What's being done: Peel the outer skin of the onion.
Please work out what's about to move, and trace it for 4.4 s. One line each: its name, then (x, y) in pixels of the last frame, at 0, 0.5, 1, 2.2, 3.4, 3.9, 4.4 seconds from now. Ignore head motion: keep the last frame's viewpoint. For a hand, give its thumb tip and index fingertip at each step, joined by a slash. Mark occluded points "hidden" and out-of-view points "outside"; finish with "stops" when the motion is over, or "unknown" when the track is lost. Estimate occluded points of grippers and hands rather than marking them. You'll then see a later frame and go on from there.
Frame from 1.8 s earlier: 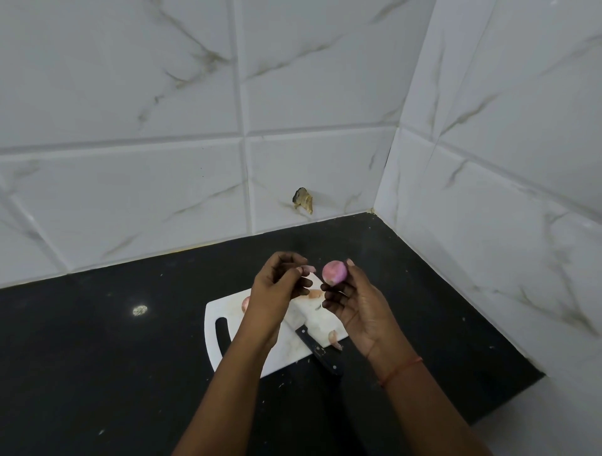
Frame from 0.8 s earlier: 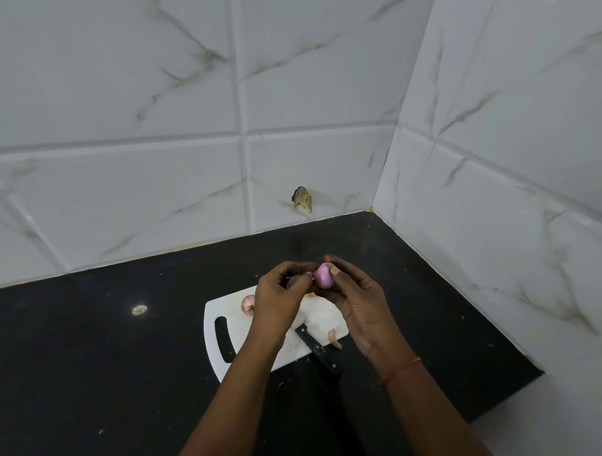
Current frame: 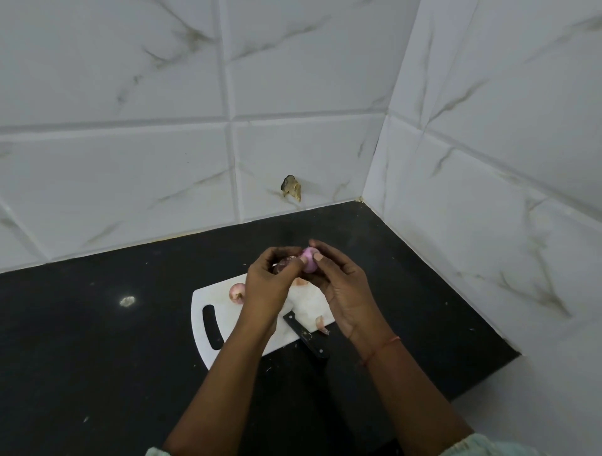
small purple onion: (309, 260) (310, 254) (311, 255) (332, 256) (320, 235) (301, 236) (305, 250)
pink onion skin pieces: (283, 264) (281, 265) (279, 267) (316, 253) (288, 254) (283, 228) (288, 242)
left hand: (304, 256)/(299, 250) (291, 254)/(296, 246) (299, 257)/(297, 246) (315, 255)/(318, 253) (307, 239)/(307, 230) (292, 240)/(288, 233) (289, 247)/(292, 245)
right hand: (314, 256)/(310, 244) (315, 252)/(312, 240) (316, 254)/(315, 242) (333, 255)/(339, 242) (327, 236)/(325, 226) (303, 241)/(309, 229) (305, 252)/(313, 239)

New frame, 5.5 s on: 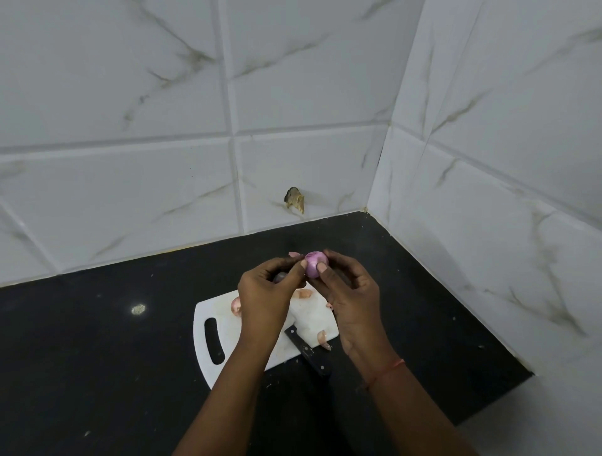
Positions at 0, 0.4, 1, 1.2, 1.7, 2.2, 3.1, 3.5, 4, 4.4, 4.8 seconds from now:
small purple onion: (315, 264) (316, 260) (312, 261) (309, 264) (306, 264) (298, 261) (300, 260) (303, 263) (319, 270) (319, 275) (317, 270)
pink onion skin pieces: (293, 257) (297, 252) (297, 256) hidden hidden hidden (274, 263) (288, 275) (290, 264) (295, 271) (289, 281)
left hand: (302, 266)/(301, 256) (301, 262)/(300, 253) (296, 260)/(299, 257) (290, 261)/(298, 263) (294, 263)/(295, 256) (277, 263)/(283, 256) (290, 265)/(288, 262) (285, 267)/(295, 269) (277, 266)/(288, 264) (283, 278)/(296, 275) (311, 276)/(307, 261)
right hand: (318, 268)/(323, 255) (318, 264)/(324, 252) (312, 267)/(322, 253) (310, 270)/(319, 254) (308, 267)/(314, 254) (302, 265)/(308, 252) (302, 263)/(309, 253) (309, 267)/(313, 256) (329, 268)/(317, 264) (328, 270)/(318, 263) (325, 265)/(319, 260)

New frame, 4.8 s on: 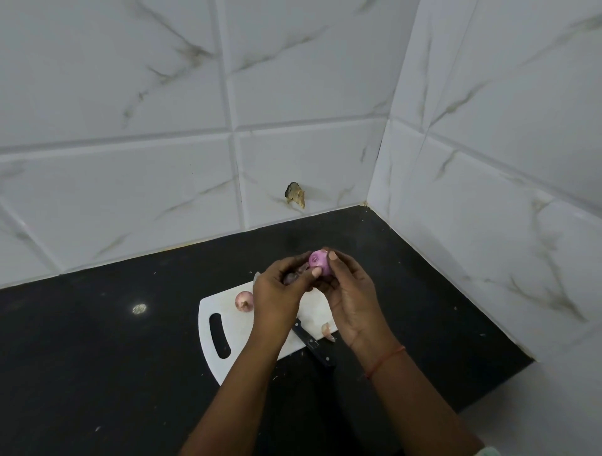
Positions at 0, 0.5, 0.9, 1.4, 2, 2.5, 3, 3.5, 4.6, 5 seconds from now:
small purple onion: (321, 262) (326, 261) (322, 268) (323, 272) (322, 274) (324, 276) (331, 276) (346, 282) (322, 277) (230, 300)
black-handled kitchen knife: (296, 324) (296, 324) (296, 324) (296, 324) (296, 324) (296, 324) (296, 324) (296, 324) (296, 324) (286, 313)
pink onion skin pieces: (293, 275) (291, 250) (289, 252) (289, 251) (288, 251) (294, 255) (300, 259) (332, 257) (339, 281) (341, 290)
left hand: (315, 268)/(311, 254) (315, 270)/(314, 251) (311, 269)/(311, 264) (299, 260)/(305, 260) (308, 271)/(308, 269) (303, 267)/(308, 262) (322, 276)/(321, 276) (325, 253)/(324, 249) (313, 266)/(322, 270) (228, 292)/(232, 285)
right hand: (329, 257)/(323, 253) (337, 251)/(321, 256) (330, 256)/(315, 267) (329, 260)/(320, 266) (326, 261)/(316, 268) (332, 266)/(323, 273) (337, 266)/(329, 274) (350, 278)/(348, 272) (321, 277)/(329, 268) (294, 338)/(298, 316)

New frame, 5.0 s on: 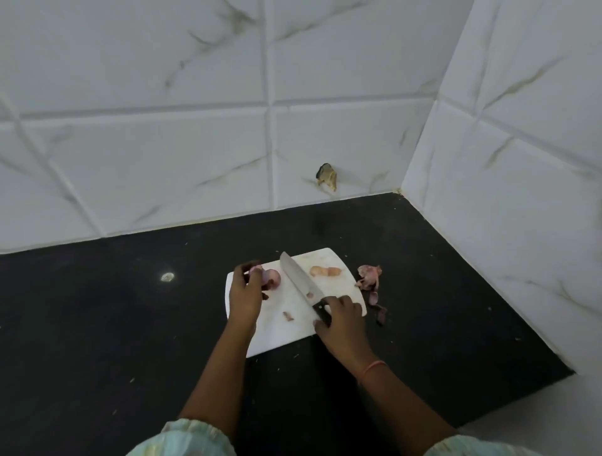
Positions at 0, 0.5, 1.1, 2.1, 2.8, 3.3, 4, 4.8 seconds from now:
small purple onion: (257, 276) (256, 291) (244, 289) (252, 285) (315, 249) (366, 242) (367, 242) (350, 253)
black-handled kitchen knife: (311, 294) (334, 287) (307, 315) (334, 304) (342, 304) stops
tan strip of onion skin: (325, 272) (345, 268) (349, 256) stops
left hand: (256, 268)/(260, 262) (248, 292)/(265, 277) (231, 285)/(249, 279) (242, 280)/(256, 280) (306, 238)/(329, 238) (353, 223)/(378, 258) (368, 250)/(368, 237) (348, 262)/(346, 238)
right hand: (317, 320)/(322, 299) (337, 304)/(340, 304) (321, 327)/(335, 337) (346, 318)/(355, 323) (352, 262)/(357, 249) (365, 251)/(371, 236) (371, 254)/(377, 239) (367, 247)/(347, 252)

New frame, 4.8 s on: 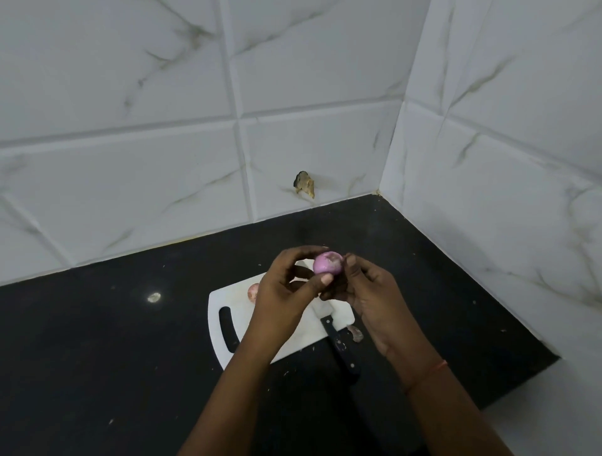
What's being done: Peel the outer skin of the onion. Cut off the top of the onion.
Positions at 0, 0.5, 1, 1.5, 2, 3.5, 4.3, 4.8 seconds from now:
small purple onion: (328, 265) (270, 323) stops
small pinkish-brown onion: (254, 292) (254, 292) (257, 293) (305, 283) (313, 294) (315, 295) (313, 281) (310, 287)
black-handled kitchen knife: (325, 316) (325, 316) (318, 303) (344, 288) (337, 297) (331, 293) (327, 299) (362, 286)
left hand: (327, 275)/(323, 250) (280, 329)/(269, 310) (267, 298)/(254, 277) (293, 275)/(312, 272) (321, 297)/(312, 283) (322, 301)/(314, 286) (314, 283)/(307, 267) (320, 290)/(304, 275)
right hand: (345, 257)/(327, 264) (364, 261)/(318, 265) (317, 333)/(322, 312) (346, 308)/(348, 296) (340, 311)/(341, 312) (335, 304)/(341, 311) (337, 310)/(340, 312) (370, 306)/(371, 295)

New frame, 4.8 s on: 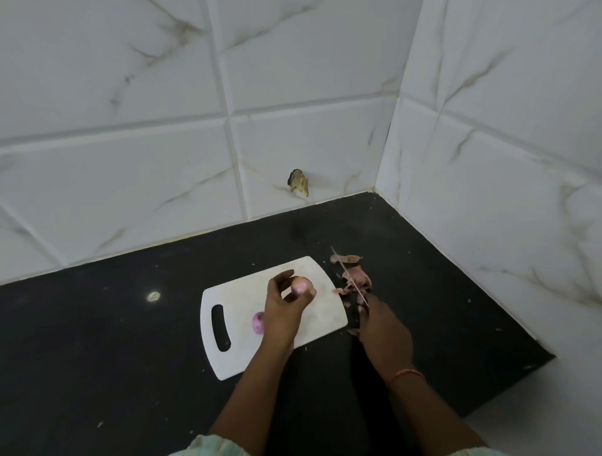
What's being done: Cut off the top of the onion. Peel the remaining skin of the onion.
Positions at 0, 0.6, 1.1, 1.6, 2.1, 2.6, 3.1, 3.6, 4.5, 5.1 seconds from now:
small pinkish-brown onion: (301, 287) (316, 299) (316, 297) (317, 297) (320, 300) (312, 292) (283, 277) (282, 282) (334, 274) (341, 275)
black-handled kitchen knife: (355, 286) (335, 296) (331, 292) (329, 291) (329, 298) (328, 302) (330, 282) (300, 319) (295, 296) (295, 296)
left hand: (312, 290)/(295, 274) (318, 308)/(316, 289) (320, 303)/(318, 287) (321, 305)/(320, 289) (321, 306)/(321, 291) (317, 300)/(308, 283) (276, 277)/(287, 273) (273, 283)/(285, 278) (325, 269)/(340, 273) (336, 256)/(361, 264)
right hand: (362, 306)/(364, 294) (341, 310)/(341, 324) (337, 306)/(340, 315) (338, 301)/(343, 307) (336, 311)/(341, 315) (337, 316)/(341, 313) (335, 306)/(337, 293) (309, 305)/(313, 298) (331, 274)/(328, 259) (360, 253)/(342, 255)

